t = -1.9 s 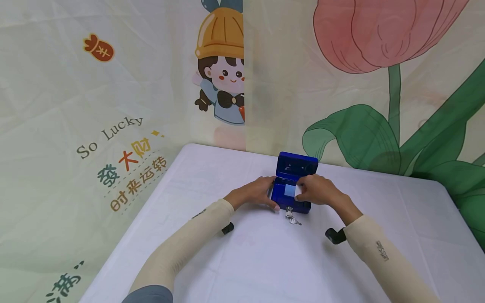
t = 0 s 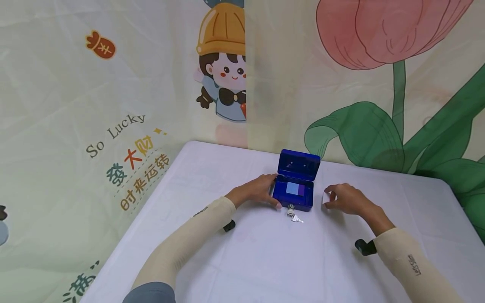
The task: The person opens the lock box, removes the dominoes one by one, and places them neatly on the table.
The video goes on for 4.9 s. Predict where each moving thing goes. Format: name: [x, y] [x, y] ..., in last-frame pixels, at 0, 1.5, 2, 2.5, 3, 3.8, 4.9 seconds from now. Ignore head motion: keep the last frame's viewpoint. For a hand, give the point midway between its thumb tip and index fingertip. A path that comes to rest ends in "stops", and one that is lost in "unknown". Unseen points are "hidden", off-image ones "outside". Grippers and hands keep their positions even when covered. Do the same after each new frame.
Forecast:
right hand: [310, 200] [306, 203] [307, 200] [300, 189] [285, 189] [276, 191] [271, 191]

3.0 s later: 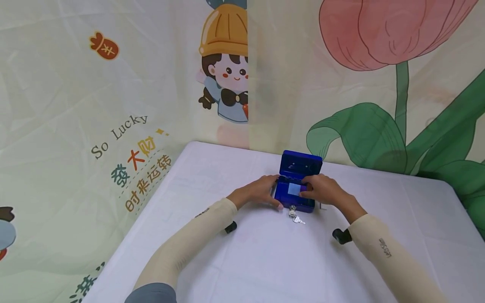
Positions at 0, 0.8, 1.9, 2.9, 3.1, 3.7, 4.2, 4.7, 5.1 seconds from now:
light blue domino: [292, 189] [292, 189] [286, 190] [279, 191] stops
right hand: [287, 190] [277, 192] [273, 192] [266, 192] stops

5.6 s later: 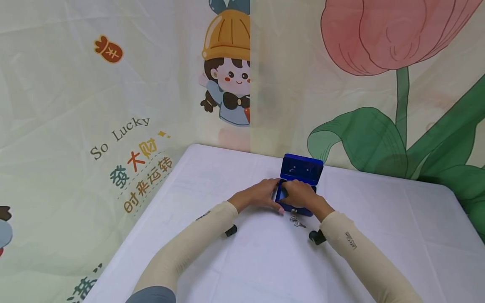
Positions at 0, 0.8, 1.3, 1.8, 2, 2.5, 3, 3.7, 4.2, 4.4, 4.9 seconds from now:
light blue domino: [282, 194] [286, 192] [289, 191] [291, 191] [293, 191] [297, 192] [302, 193] [311, 194] [317, 194] [318, 195] [323, 195]
right hand: [267, 194] [270, 192] [272, 191] [275, 192] [277, 193] [280, 193] [286, 194] [295, 194] [300, 195] [301, 196] [307, 197]

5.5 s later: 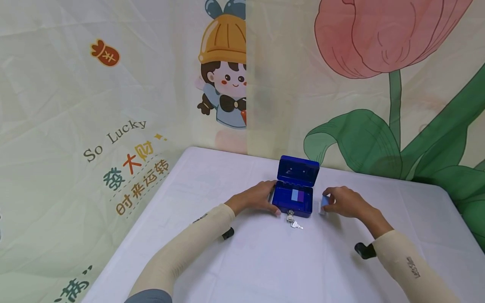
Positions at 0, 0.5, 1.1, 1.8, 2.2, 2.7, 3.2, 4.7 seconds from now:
light blue domino: [325, 201] [330, 204] [333, 207] [332, 208] [331, 208] stops
right hand: [308, 203] [314, 205] [316, 208] [315, 210] [314, 210] [313, 210] [313, 210] [295, 194]

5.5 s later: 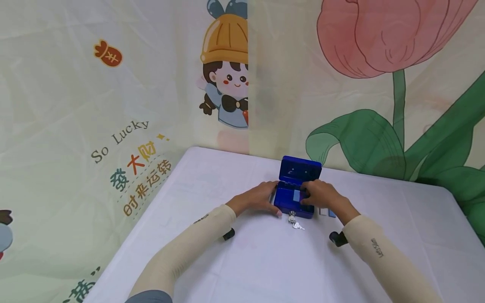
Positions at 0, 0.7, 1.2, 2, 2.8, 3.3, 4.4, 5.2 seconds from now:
purple domino: [302, 196] [300, 196] [294, 196] [288, 196] stops
light blue domino: [296, 195] [294, 195] [288, 196] [282, 196] stops
right hand: [287, 196] [284, 197] [278, 197] [270, 196] stops

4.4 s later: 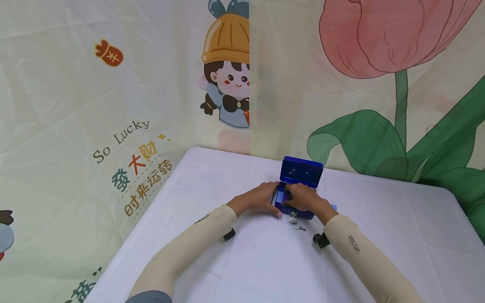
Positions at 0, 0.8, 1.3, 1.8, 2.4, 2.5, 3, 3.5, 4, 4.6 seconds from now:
purple domino: [286, 198] [287, 197] [291, 197] [296, 197] [301, 197] [302, 196] [306, 196] [313, 197] [319, 197] [327, 198]
right hand: [270, 198] [271, 196] [275, 196] [280, 197] [285, 197] [285, 197] [290, 197] [296, 198] [302, 198] [309, 201]

